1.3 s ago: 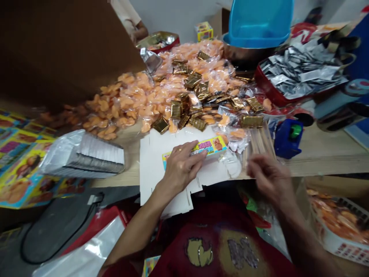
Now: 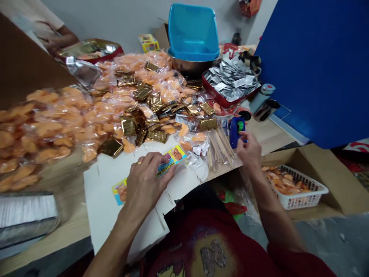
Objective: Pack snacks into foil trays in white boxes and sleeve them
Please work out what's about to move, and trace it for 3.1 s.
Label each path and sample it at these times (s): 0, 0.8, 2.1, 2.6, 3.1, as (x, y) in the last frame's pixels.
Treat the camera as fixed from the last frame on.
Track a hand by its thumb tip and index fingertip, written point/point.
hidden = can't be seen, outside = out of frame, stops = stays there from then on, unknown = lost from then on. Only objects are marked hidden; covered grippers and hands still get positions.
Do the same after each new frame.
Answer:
yellow printed snack box: (151, 173) (151, 174) (147, 176) (51, 201) hidden
left hand: (171, 164)/(165, 162) (165, 177)/(161, 168) (149, 188)/(142, 186) (85, 220)/(71, 213) outside

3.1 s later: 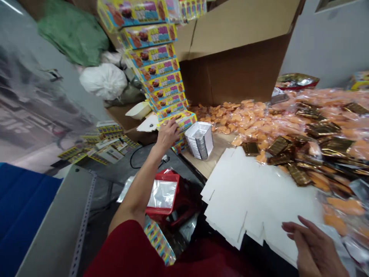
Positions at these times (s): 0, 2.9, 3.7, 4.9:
yellow printed folding box with white inside: (262, 196) (254, 168) (274, 161) (266, 164)
left hand: (179, 128)/(178, 128) (237, 185)/(237, 183) (237, 191)/(246, 167) (231, 182)/(238, 182)
right hand: (289, 228)/(290, 223) (271, 222)/(283, 198) (274, 175)/(279, 162) (278, 195)/(272, 205)

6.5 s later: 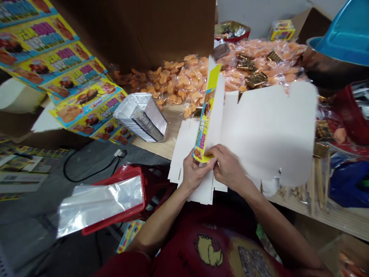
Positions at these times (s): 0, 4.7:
yellow printed folding box with white inside: (228, 127) (228, 141)
left hand: (216, 159)/(207, 152) (203, 144)/(201, 141)

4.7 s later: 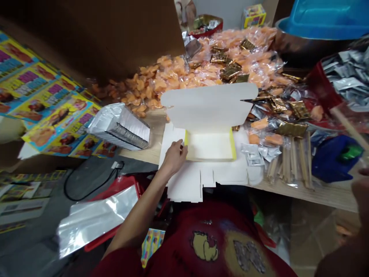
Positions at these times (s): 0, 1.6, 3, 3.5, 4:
yellow printed folding box with white inside: (209, 138) (209, 130) stops
small foil tray: hidden (180, 140) (204, 143) stops
small red and dark packet: hidden hidden hidden (309, 90) (278, 95)
left hand: (186, 145)/(185, 143) (166, 140)/(167, 137) (206, 159)/(212, 154) stops

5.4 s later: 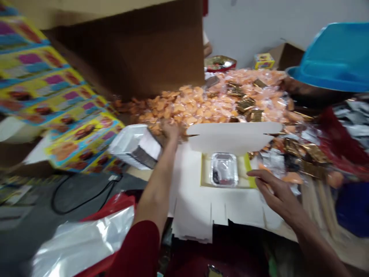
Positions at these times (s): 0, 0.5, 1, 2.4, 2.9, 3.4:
small foil tray: (224, 169) (224, 169) (224, 169) (216, 165) stops
orange snack in clear wrapper: hidden hidden (210, 170) (217, 166) stops
gold foil packet: hidden (288, 146) hidden (246, 165) (240, 165) (240, 165)
right hand: (253, 180)/(244, 175) (293, 158)/(288, 143) unknown

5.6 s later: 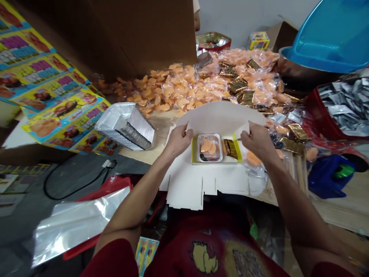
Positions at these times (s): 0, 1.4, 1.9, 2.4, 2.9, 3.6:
yellow printed folding box with white inside: (218, 141) (217, 143) (216, 144) (216, 143) (222, 139) (225, 144)
left hand: (193, 129)/(197, 127) (201, 145)/(195, 134) (186, 132)/(186, 138) (193, 136)/(194, 139) (227, 148)/(232, 141) (231, 150)/(235, 143)
right hand: (244, 133)/(241, 133) (246, 147)/(239, 139) (243, 148)/(237, 140) (243, 150)/(232, 136) (258, 148)/(245, 139) (353, 189)/(352, 195)

